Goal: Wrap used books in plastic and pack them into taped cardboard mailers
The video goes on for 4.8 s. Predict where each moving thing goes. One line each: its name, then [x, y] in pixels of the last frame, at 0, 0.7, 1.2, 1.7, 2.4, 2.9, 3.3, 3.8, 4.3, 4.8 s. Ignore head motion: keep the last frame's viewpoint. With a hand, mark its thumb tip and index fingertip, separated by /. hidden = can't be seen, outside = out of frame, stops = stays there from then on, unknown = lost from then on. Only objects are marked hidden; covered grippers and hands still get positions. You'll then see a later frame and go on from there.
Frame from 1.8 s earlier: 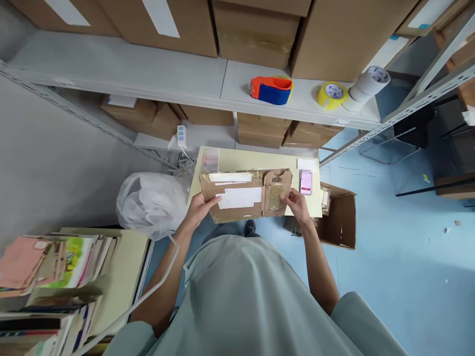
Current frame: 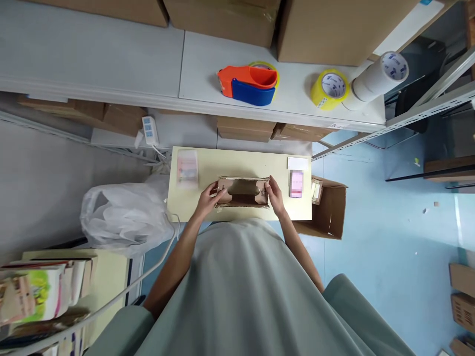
orange and blue tape dispenser: [249, 84] [249, 84] [249, 84] [249, 84] [249, 84] [249, 84] [249, 84] [249, 84] [247, 91] [237, 169]
left hand: [227, 189]/[223, 182] [227, 186]/[224, 182] [229, 217]/[214, 177] [228, 194]/[228, 181] [225, 190]/[228, 184] [226, 188]/[226, 185] [224, 187]/[224, 183] [216, 126]/[218, 118] [194, 139]/[201, 132] [183, 189]/[182, 170]
right hand: [267, 182]/[268, 174] [265, 186]/[266, 174] [262, 208]/[271, 175] [264, 192]/[262, 182] [264, 191]/[264, 187] [265, 188]/[264, 184] [265, 190]/[266, 183] [253, 112]/[259, 89] [235, 102]/[253, 88] [227, 186]/[243, 167]

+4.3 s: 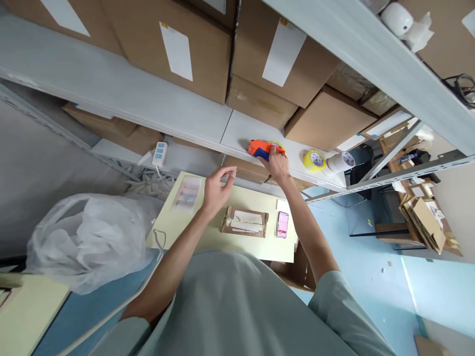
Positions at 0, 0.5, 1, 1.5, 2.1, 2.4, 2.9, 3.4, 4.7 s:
orange and blue tape dispenser: [266, 150] [253, 199] [251, 213] [239, 223] [250, 221] [262, 217] [250, 214] [249, 217] [267, 230]
left hand: [234, 172]/[237, 169] [221, 205]/[223, 191] [221, 212]/[226, 210] [220, 215]/[221, 219] [229, 215]/[230, 220] [213, 218]/[214, 225] [225, 215]/[226, 217] [230, 225]/[229, 210] [234, 222]/[229, 213]
right hand: [256, 155]/[269, 149] [244, 211]/[256, 199] [242, 228]/[254, 210] [234, 232]/[248, 221] [244, 223]/[263, 222] [254, 218]/[275, 220] [240, 215]/[261, 218] [239, 219]/[261, 221] [262, 229]/[271, 232]

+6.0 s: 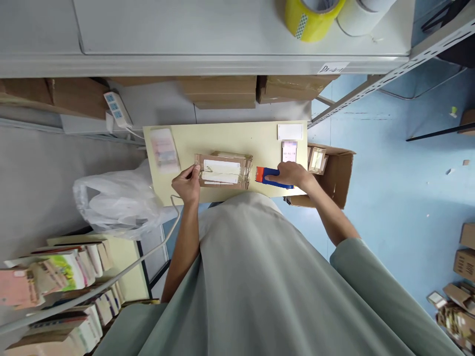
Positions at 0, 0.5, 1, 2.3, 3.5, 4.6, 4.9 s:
small brown cardboard box: [223, 171] [224, 170] [218, 172] [216, 171] [222, 159] [219, 168] [218, 161]
orange and blue tape dispenser: [273, 177] [264, 174] [261, 172] [191, 6] stops
left hand: [196, 166]/[196, 163] [199, 165]/[200, 164] [193, 169]/[193, 167] [179, 164]/[178, 160] [203, 186]/[207, 183] [201, 169]/[197, 168] [196, 164]/[195, 162]
right hand: [265, 179]/[279, 180] [260, 177]/[272, 176] [257, 173]/[265, 174] [233, 119]/[245, 113] [251, 178]/[248, 178] [247, 163]/[247, 170] [236, 164]/[248, 157]

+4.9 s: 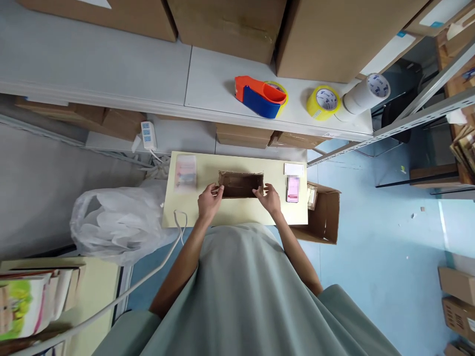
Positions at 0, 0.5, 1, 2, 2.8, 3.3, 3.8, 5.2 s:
plastic-wrapped book: [186, 171] [186, 171] [186, 171] [186, 171] [186, 172] [185, 169] [207, 162] [243, 187]
left hand: [221, 186]/[218, 185] [210, 187]/[207, 182] [221, 193]/[220, 183] [222, 193]/[225, 181] [192, 178]/[178, 175] [186, 182]/[179, 176] [196, 175]/[191, 169] [230, 190]/[234, 181]
right hand: [254, 189]/[263, 185] [268, 189]/[269, 187] [264, 190]/[262, 186] [267, 190]/[266, 186] [257, 197]/[260, 197] [259, 193]/[258, 193] [260, 192]/[257, 185] [265, 194]/[276, 175]

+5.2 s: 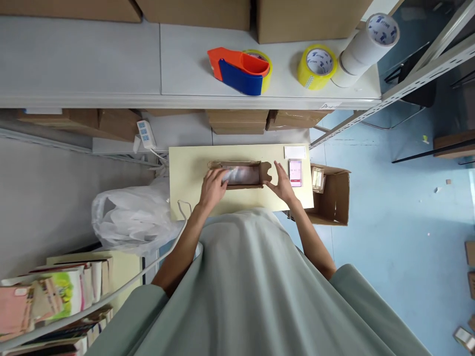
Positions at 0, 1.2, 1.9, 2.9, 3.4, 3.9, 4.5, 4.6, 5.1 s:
orange and blue tape dispenser: [240, 71] [240, 71] [240, 71] [240, 71] [239, 69] [228, 165] [230, 196] [230, 198] [228, 209]
left hand: [227, 180]/[231, 170] [230, 184]/[212, 157] [225, 181]/[226, 176] [209, 154]/[213, 147] [183, 141]/[190, 131] [181, 182]/[181, 169] [192, 195]/[199, 194] [192, 195]/[200, 195] [211, 200]/[218, 202]
right hand: [264, 180]/[273, 160] [259, 168]/[265, 160] [261, 179]/[260, 177] [259, 124]/[262, 119] [235, 85]/[247, 71] [224, 178]/[236, 163] [228, 208]/[237, 194] [228, 210]/[236, 195] [223, 211]/[240, 209]

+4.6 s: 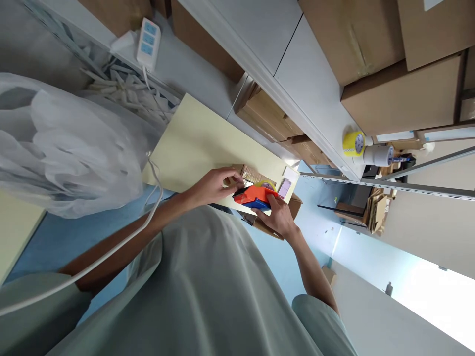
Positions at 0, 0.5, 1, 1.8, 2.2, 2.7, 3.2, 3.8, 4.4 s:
small brown cardboard box: [251, 176] [251, 176] [251, 176] [251, 176] [244, 180] [252, 183] [253, 186] [253, 185] [258, 189]
orange and blue tape dispenser: [256, 197] [259, 208] [280, 199] [265, 183] [263, 186] [267, 191] [268, 193] [262, 192] [297, 214]
left hand: [246, 185]/[243, 185] [238, 191]/[235, 194] [244, 178]/[242, 179] [235, 174]/[236, 176] [234, 176]/[227, 166] [243, 184]/[249, 175] [239, 184]/[244, 171] [242, 172]/[238, 172] [245, 172]/[242, 174]
right hand: [251, 208]/[260, 196] [257, 209]/[266, 212] [273, 199]/[291, 209] [259, 180]/[276, 190] [257, 184]/[273, 193] [263, 190]/[277, 197] [267, 195]/[273, 195] [266, 192]/[267, 190] [296, 212]/[300, 220]

